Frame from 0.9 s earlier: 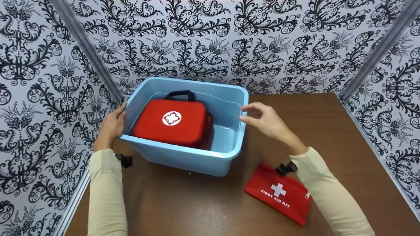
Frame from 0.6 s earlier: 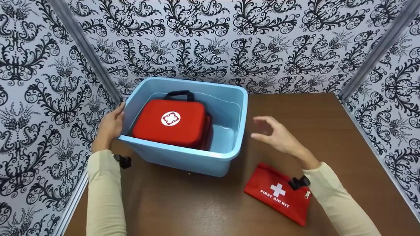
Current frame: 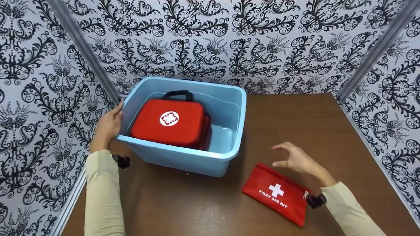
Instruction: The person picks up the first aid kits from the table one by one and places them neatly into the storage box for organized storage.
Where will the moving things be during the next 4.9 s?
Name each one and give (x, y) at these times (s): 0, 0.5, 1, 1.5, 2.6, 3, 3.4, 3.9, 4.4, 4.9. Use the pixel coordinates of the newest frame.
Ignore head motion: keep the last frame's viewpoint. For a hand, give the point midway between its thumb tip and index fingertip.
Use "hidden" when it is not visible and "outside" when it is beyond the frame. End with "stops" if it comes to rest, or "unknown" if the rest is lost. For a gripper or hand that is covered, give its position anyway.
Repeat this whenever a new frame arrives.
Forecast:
red first aid kit zipper pouch: (276, 193) (276, 193) (276, 193) (275, 193) (275, 180) (277, 169) (280, 156) (281, 146) (267, 132) (247, 123)
right hand: (274, 159) (287, 177) (287, 182) (287, 185) (287, 170) (291, 159) (295, 147) (295, 138) (282, 124) (262, 114)

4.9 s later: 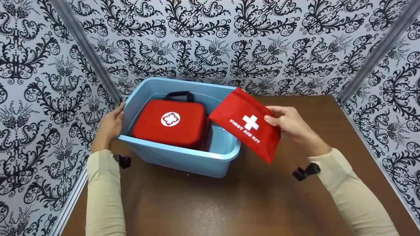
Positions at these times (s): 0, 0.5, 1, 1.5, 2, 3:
red first aid kit zipper pouch: (248, 124) (221, 116) (199, 117) (184, 116) (175, 120) (169, 122)
right hand: (264, 115) (238, 107) (213, 106) (197, 105) (187, 108) (184, 110)

